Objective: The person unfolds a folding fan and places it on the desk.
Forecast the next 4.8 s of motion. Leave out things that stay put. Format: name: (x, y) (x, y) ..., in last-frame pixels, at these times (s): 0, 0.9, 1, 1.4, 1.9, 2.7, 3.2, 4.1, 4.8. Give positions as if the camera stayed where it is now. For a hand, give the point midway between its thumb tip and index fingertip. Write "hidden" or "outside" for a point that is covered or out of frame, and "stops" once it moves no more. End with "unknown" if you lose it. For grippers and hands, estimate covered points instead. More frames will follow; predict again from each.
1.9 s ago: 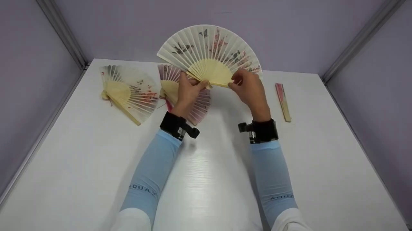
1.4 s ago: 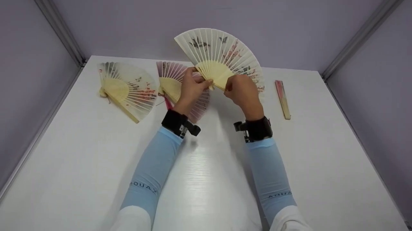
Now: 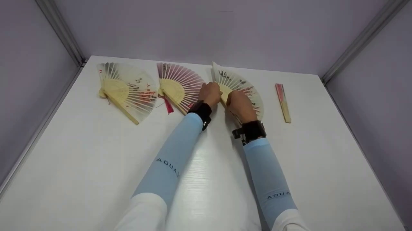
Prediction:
pink cherry blossom folding fan: (283, 103) (283, 103) (283, 103) (283, 103) (283, 103) (283, 103) (283, 103) (277, 109) (264, 108)
left hand: (220, 92) (220, 94) (220, 94) (220, 95) (220, 93) (221, 91) (221, 88) (262, 108) (266, 120)

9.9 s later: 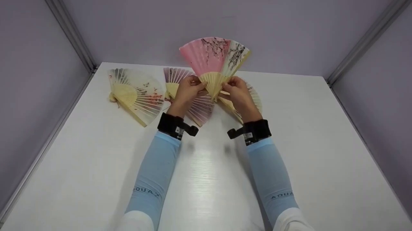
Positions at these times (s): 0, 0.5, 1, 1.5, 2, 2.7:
pink cherry blossom folding fan: (214, 66) (214, 59) (214, 51) (215, 55) (211, 51) (224, 61)
left hand: (207, 81) (203, 76) (199, 71) (208, 76) (203, 73) (213, 77)
right hand: (223, 82) (228, 75) (232, 74) (235, 77) (228, 79) (231, 91)

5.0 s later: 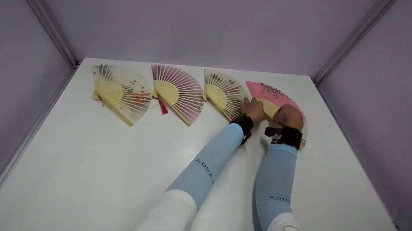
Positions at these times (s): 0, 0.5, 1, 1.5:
left hand: (261, 114) (262, 110) (265, 108) (262, 104)
right hand: (276, 123) (277, 118) (274, 114) (272, 112)

